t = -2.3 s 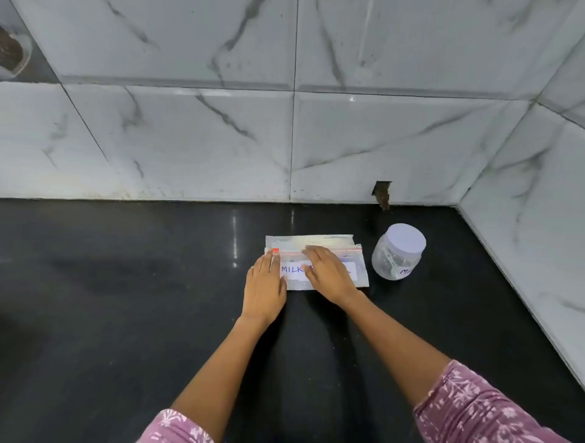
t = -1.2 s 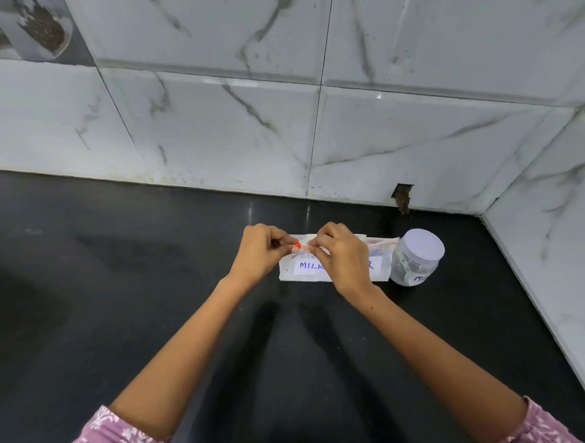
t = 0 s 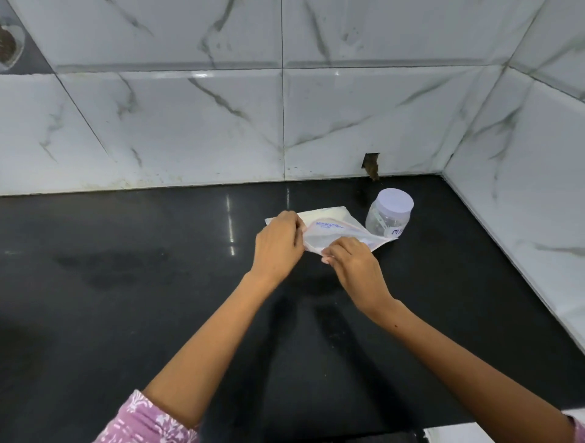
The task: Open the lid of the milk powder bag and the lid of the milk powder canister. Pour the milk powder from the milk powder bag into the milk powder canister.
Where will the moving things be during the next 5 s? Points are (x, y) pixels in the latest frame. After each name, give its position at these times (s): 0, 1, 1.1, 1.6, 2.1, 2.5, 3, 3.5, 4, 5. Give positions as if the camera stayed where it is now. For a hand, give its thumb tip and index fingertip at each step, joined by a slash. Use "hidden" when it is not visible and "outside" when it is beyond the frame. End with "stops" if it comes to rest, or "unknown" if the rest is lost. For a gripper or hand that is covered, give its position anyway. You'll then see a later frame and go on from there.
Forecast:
clear zip bag of milk powder: (329, 232) (319, 257) (321, 258) (318, 262) (318, 262) (318, 262) (318, 262) (318, 262) (318, 262) (314, 257)
clear plastic canister labelled MILK: (387, 220) (387, 220) (387, 220) (387, 220) (382, 225) (400, 255) (399, 258) (398, 258) (400, 258) (391, 263)
round pale lavender lid: (395, 201) (395, 201) (395, 201) (395, 201) (392, 201) (410, 234) (405, 236) (409, 237) (456, 217) (430, 301)
left hand: (297, 229)/(298, 230) (295, 306)/(315, 279) (300, 311)/(321, 288) (368, 265)/(354, 248) (397, 240)/(368, 220) (424, 250)/(402, 228) (425, 261)/(395, 234) (423, 262)/(394, 239) (418, 270)/(396, 245) (322, 296)/(326, 291)
right hand: (329, 259)/(330, 256) (358, 310)/(358, 287) (367, 313)/(365, 295) (399, 263)/(396, 258) (380, 212)/(393, 193) (398, 252)/(404, 227) (394, 250)/(395, 224) (401, 257)/(393, 213) (434, 230)/(453, 192) (388, 279)/(418, 233)

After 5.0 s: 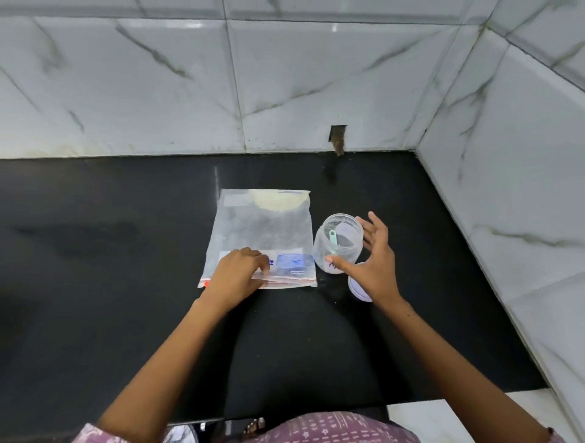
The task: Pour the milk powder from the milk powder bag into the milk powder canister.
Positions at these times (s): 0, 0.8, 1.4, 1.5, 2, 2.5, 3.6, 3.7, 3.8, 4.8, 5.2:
clear zip bag of milk powder: (261, 236) (270, 177) (273, 184) (273, 185) (291, 183) (295, 172) (338, 186) (341, 185) (342, 183) (320, 151) (294, 138)
clear plastic canister labelled MILK: (337, 245) (285, 261) (259, 259) stops
left hand: (261, 277)/(266, 272) (247, 155)/(266, 156) (268, 141)/(286, 142) (271, 135)/(288, 137) (283, 120)/(288, 120) (264, 136)/(271, 118) (368, 100)/(344, 113) (363, 117)/(348, 111) (358, 125)/(348, 110) (294, 80)/(288, 74) (194, 65)/(193, 65)
right hand: (328, 261)/(365, 214) (276, 276)/(289, 241) (305, 168)/(302, 139) (309, 157)/(307, 150) (332, 130)/(330, 136) (334, 111)/(329, 115) (350, 136)/(350, 130) (354, 127)/(354, 122) (358, 120)/(358, 114) (375, 176)/(376, 172) (381, 116)/(381, 112)

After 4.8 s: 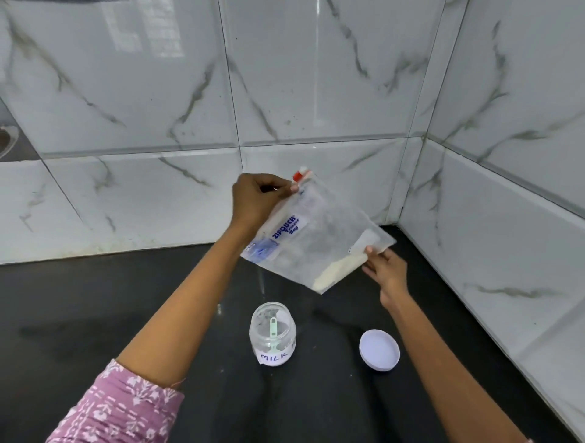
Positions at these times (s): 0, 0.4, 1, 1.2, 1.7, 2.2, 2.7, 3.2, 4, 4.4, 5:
clear zip bag of milk powder: (318, 233) (296, 227) (298, 252) (309, 250) (322, 252) (309, 254) (300, 261) (331, 250) (367, 239) (332, 226) (300, 241)
left hand: (297, 189)/(292, 185) (231, 187)/(230, 187) (225, 228)/(225, 230) (231, 231)/(231, 234) (245, 253)/(242, 253) (245, 282)/(243, 277) (239, 287)/(238, 285) (282, 238)/(277, 238) (355, 211)/(351, 211) (282, 207)/(278, 206) (228, 262)/(224, 265)
right hand: (367, 250)/(367, 246) (362, 206)/(362, 203) (368, 212)/(366, 212) (375, 205)/(373, 209) (381, 202)/(379, 202) (370, 200)/(370, 204) (368, 215)/(364, 215) (389, 234)/(385, 235) (356, 300)/(352, 296) (365, 275)/(355, 266) (363, 264)/(355, 247)

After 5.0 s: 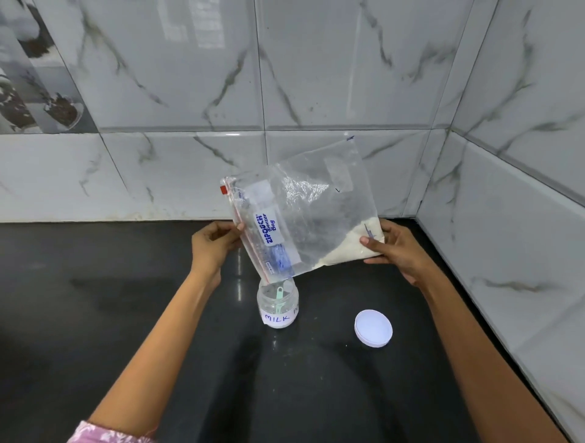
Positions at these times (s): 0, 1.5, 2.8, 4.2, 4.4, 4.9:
clear zip bag of milk powder: (307, 213) (278, 218) (262, 228) (261, 226) (259, 230) (261, 231)
left hand: (243, 226)/(239, 227) (252, 275)/(251, 271) (252, 289)/(255, 278) (253, 289)/(254, 274) (253, 288)/(253, 275) (247, 281)/(250, 278)
right hand: (362, 238)/(358, 224) (340, 213)/(336, 209) (317, 206)/(318, 205) (329, 186)/(322, 192) (327, 188)/(322, 193) (325, 195)/(324, 200)

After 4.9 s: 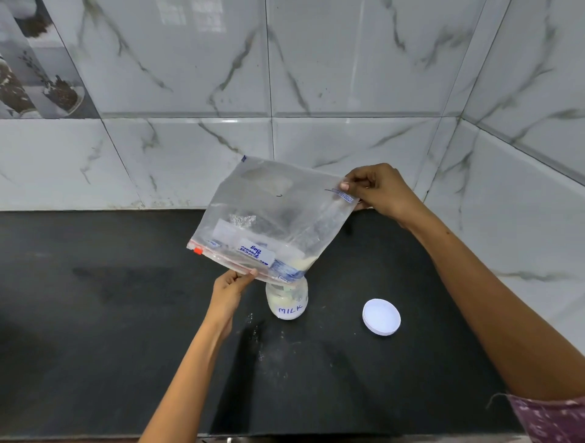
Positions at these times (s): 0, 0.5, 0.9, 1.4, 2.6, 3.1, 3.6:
clear zip bag of milk powder: (272, 219) (275, 215) (270, 214) (264, 217) (266, 213) (249, 221) (252, 227)
left hand: (257, 270)/(260, 267) (261, 271)/(261, 273) (260, 272)/(260, 274) (260, 278)/(259, 275) stops
right hand: (340, 182)/(338, 188) (329, 212)/(336, 196) (328, 196)/(344, 202) (319, 192)/(330, 194) (323, 193)/(331, 194) (285, 213)/(297, 183) (301, 250)/(302, 241)

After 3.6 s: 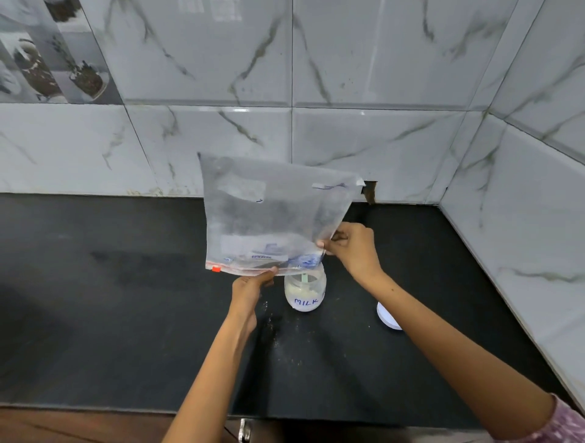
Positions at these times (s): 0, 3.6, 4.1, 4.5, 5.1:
clear zip bag of milk powder: (272, 216) (293, 238) (293, 198) (284, 206) (269, 223)
left hand: (275, 268)/(273, 264) (276, 252)/(270, 256) (273, 260)/(278, 254) (276, 266)/(280, 259) (270, 270)/(277, 263)
right hand: (321, 241)/(322, 232) (351, 224)/(356, 223) (347, 169)/(351, 175) (334, 171)/(337, 173) (302, 174)/(310, 174)

